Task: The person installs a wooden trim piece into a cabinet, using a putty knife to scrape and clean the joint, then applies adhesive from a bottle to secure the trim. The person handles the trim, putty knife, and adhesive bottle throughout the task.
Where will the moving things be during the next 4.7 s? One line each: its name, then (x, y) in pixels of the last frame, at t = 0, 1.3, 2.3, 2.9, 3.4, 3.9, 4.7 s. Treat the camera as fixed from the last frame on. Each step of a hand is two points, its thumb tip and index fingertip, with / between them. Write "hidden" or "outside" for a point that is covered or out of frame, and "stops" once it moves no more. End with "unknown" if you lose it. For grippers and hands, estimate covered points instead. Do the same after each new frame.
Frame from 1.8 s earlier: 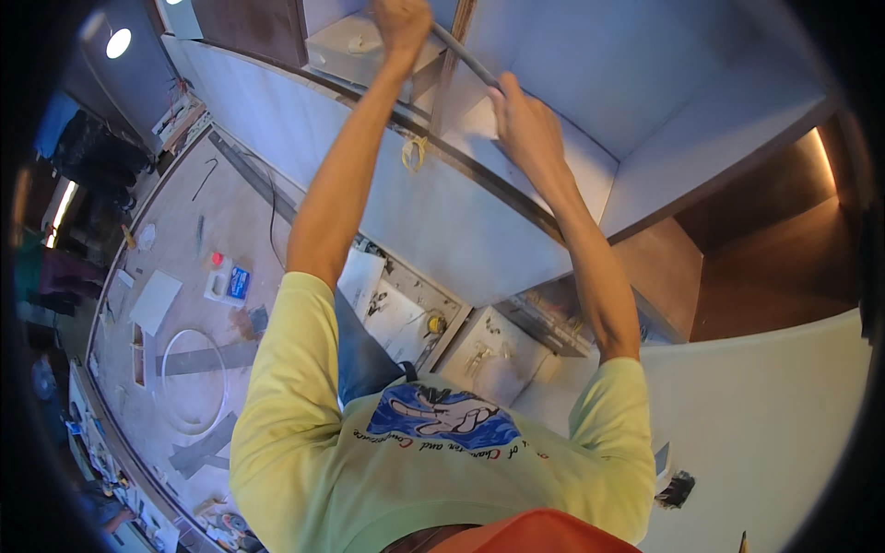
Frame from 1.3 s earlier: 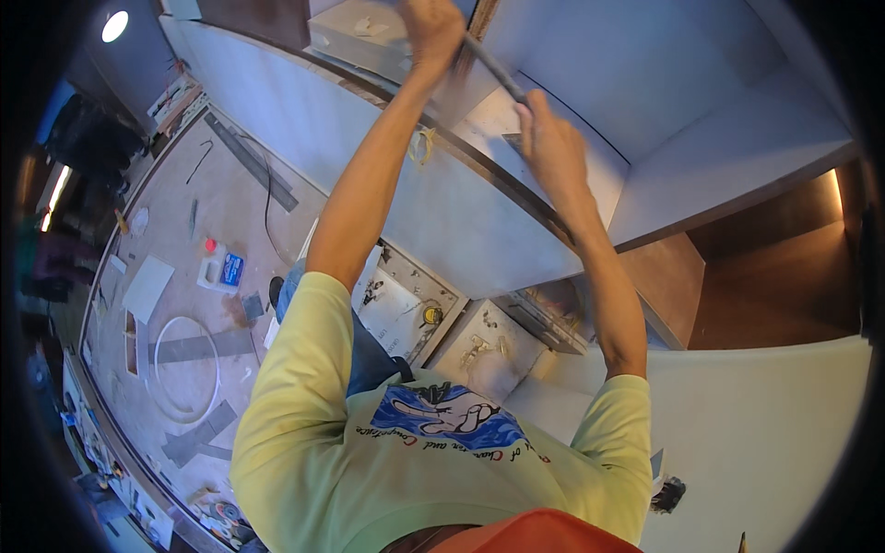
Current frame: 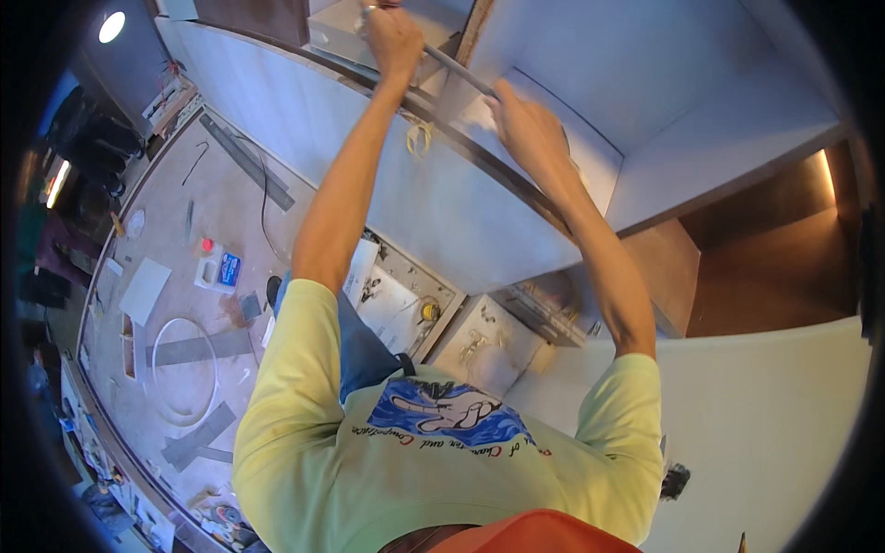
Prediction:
long flat metal file: (460, 71) (470, 84) (590, 180) (465, 94) (435, 105) (447, 91) (468, 98)
left hand: (393, 8)/outside (417, 32)/(425, 10) (556, 155)/(555, 145) (405, 32)/(409, 21) (396, 47)/(400, 26) (394, 37)/(397, 24) (404, 35)/(410, 26)
right hand: (492, 106)/(504, 104) (489, 119)/(500, 117) (579, 212)/(573, 190) (484, 116)/(496, 118) (462, 124)/(473, 122) (474, 113)/(487, 112) (493, 129)/(510, 126)

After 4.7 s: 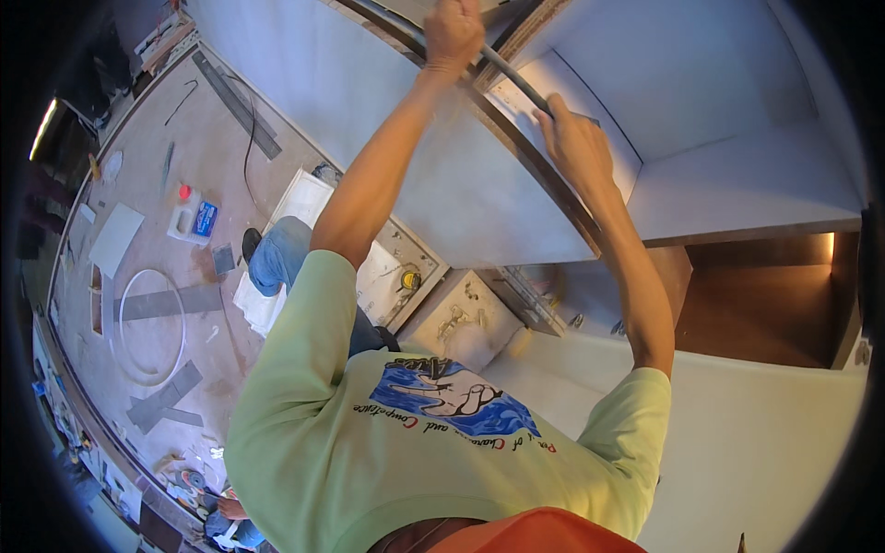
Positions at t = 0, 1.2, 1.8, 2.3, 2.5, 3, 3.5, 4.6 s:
long flat metal file: (509, 73) (500, 80) (479, 79) (494, 90) (491, 90) (489, 93) (482, 91) (549, 233)
left hand: outside (435, 5)/(445, 4) (433, 12)/(444, 14) (444, 16)/(453, 18) (447, 23)/(458, 25) (437, 23)/(448, 26) (443, 23)/(452, 26) (460, 78)/(453, 71)
right hand: (529, 111)/(546, 111) (520, 111)/(534, 108) (515, 110)/(531, 109) (520, 117)/(536, 120) (525, 119)/(542, 122) (517, 116)/(533, 118) (515, 119)/(532, 124) (552, 295)/(542, 310)

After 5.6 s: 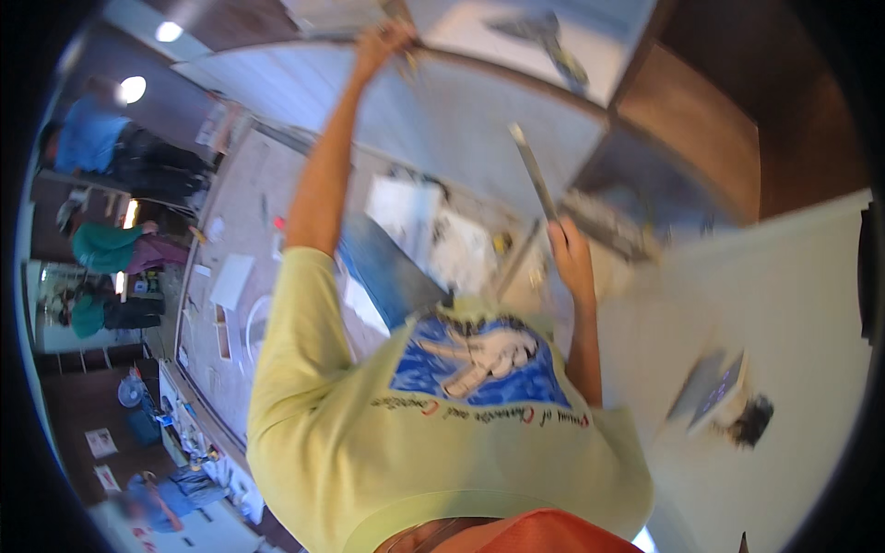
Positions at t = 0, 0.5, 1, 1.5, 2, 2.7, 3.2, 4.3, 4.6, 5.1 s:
long flat metal file: (536, 180) (574, 297) (589, 289) (582, 277) (581, 278) hidden hidden hidden hidden hidden
white printed sheet: (400, 218) (400, 218) (400, 218) (400, 218) (400, 218) (418, 246) (429, 262) stops
left hand: (408, 33)/(410, 33) (346, 172)/(342, 165) (346, 339)/(347, 338) (365, 352)/(375, 343) (352, 378)/(341, 380) (342, 302)/(321, 290) (274, 331)/(268, 332) (215, 244)/(220, 240) (208, 181)/(217, 183) (183, 236)/(188, 247)
right hand: (553, 229)/(555, 238) (566, 313)/(567, 316) (576, 303)/(574, 309) (539, 256)/(547, 270) (509, 290)/(519, 297) (391, 287)/(390, 292) (276, 299)/(285, 302) (343, 201)/(352, 198) (305, 142)/(313, 137) (272, 109)/(284, 116)

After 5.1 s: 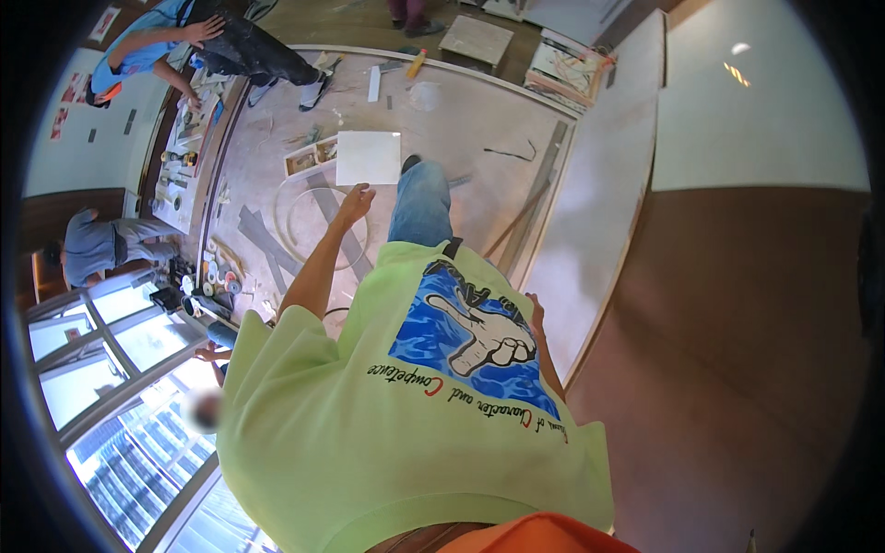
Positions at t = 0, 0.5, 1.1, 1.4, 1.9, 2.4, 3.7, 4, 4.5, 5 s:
white plastic jug with blue label: (410, 262) (410, 262) (410, 262) (410, 262) (410, 262) (410, 262) (411, 266) (412, 265) (410, 263) (391, 266)
red screw cap: (420, 265) (420, 265) (420, 265) (420, 265) (420, 265) (420, 265) (423, 267) (423, 266) (422, 263) (380, 278)
white rag: (425, 95) (425, 95) (425, 95) (422, 92) (449, 68) (442, 102) (378, 250) (376, 256) (376, 247) (376, 228)
thin brown trim strip: (514, 221) (514, 221) (514, 221) (514, 221) (514, 221) (514, 221) (458, 276) (468, 278) (509, 262) hidden
left hand: (374, 188)/(366, 183) (387, 125)/(384, 125) (420, 107)/(409, 108) (429, 104)/(420, 108) (458, 76)/(444, 78) (445, 108)/(453, 114) (491, 246)/(496, 246) (485, 248)/(489, 250) (512, 299)/(516, 302) (462, 228)/(462, 227)
right hand: (527, 287)/(523, 285) (485, 83)/(480, 81) (444, 107)/(452, 105) (434, 94)/(436, 94) (464, 66)/(462, 71) (446, 98)/(429, 97) (403, 255)/(405, 259) (402, 250)/(403, 260) (405, 249)/(405, 257) (383, 251)/(384, 251)

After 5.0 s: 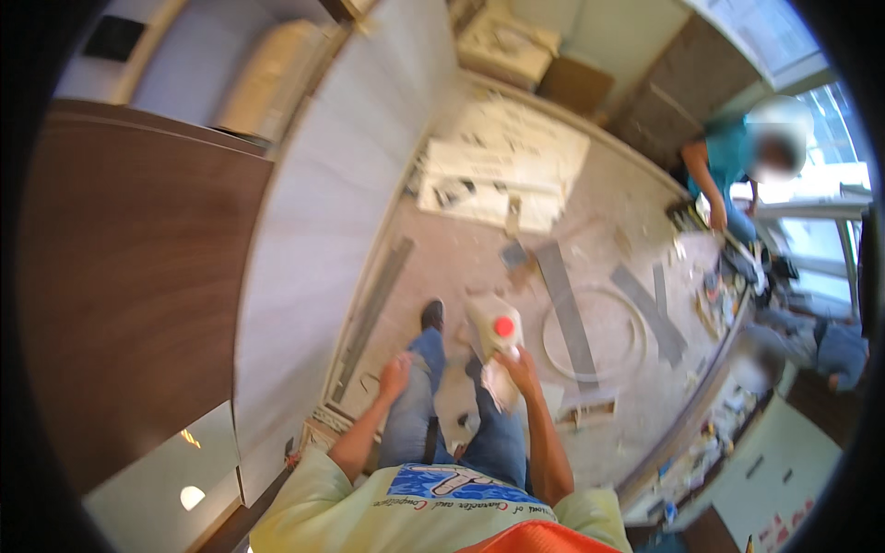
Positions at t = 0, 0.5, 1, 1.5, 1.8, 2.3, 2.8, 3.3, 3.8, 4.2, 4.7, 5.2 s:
white plastic jug with blue label: (494, 325) (582, 319) (577, 243) (472, 95) (434, 87) (457, 53) (444, 103) (467, 97) (441, 107) (391, 141) (383, 150) (394, 114)
red screw cap: (503, 326) (587, 319) (581, 235) (464, 83) (423, 70) (415, 41) (429, 74) (456, 64) (431, 64) (384, 90) (373, 1) outside
white rag: (499, 383) (560, 371) (539, 286) (477, 173) (480, 131) (543, 59) (513, 42) (507, 27) (496, 16) (454, 45) (414, 19) (407, 18)
left hand: (407, 358)/(409, 354) (401, 318)/(403, 306) (451, 221)/(457, 208) (459, 114)/(461, 131) (441, 95)/(449, 108) (458, 57)/(460, 68) (462, 101)/(428, 114) (480, 104)/(448, 101) (447, 113)/(417, 108) (399, 142)/(373, 131) (380, 164)/(354, 154) (398, 115)/(368, 122)
right hand: (496, 353)/(500, 345) (567, 348)/(572, 337) (550, 260)/(551, 253) (461, 126)/(462, 121) (446, 98)/(442, 101) (505, 41)/(488, 40) (465, 36)/(459, 36) (466, 73)/(450, 61) (447, 67)/(427, 63) (396, 97)/(377, 91) (371, 6)/outside outside

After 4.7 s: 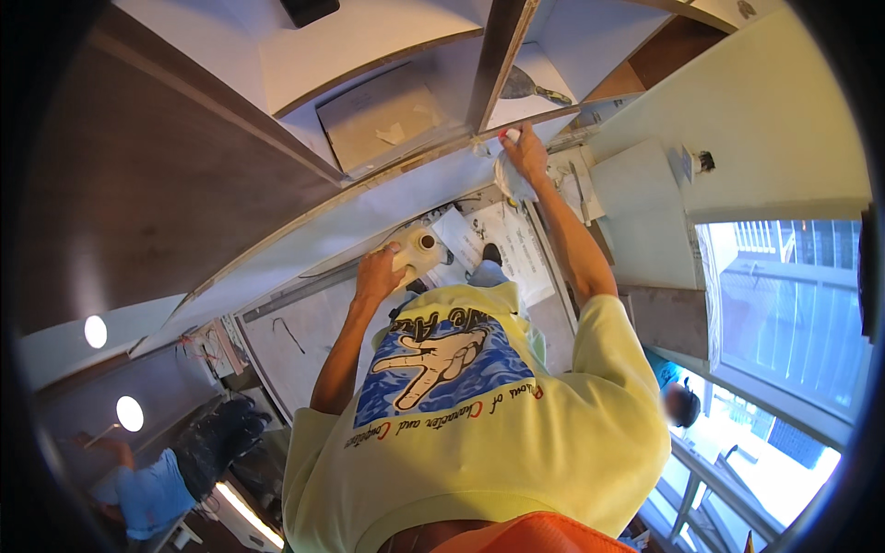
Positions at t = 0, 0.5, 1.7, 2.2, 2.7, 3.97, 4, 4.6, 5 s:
white plastic jug with blue label: (415, 257) (440, 245) (438, 240) (441, 245) (431, 246) (411, 242) (412, 240) (382, 222) (352, 210)
red screw cap: (503, 137) (497, 108) stops
white rag: (512, 176) (513, 154) (495, 87) (476, 126) (495, 206) (468, 229) (468, 229) (459, 238) (429, 249)
left hand: (406, 270)/(397, 248) (439, 257)/(421, 240) (441, 240)/(425, 220) (443, 252)/(426, 231) (434, 250)/(419, 231) (422, 235)/(407, 216) (423, 233)/(409, 215) (430, 218)/(422, 208) (422, 212)/(410, 196)
right hand: (498, 140)/(515, 131) (514, 117)/(521, 114) (511, 84)/(515, 73) (494, 119)/(497, 114) (500, 177)/(510, 168) (465, 202)/(460, 197) (465, 203)/(459, 198) (450, 216)/(445, 204) (425, 217)/(417, 207)

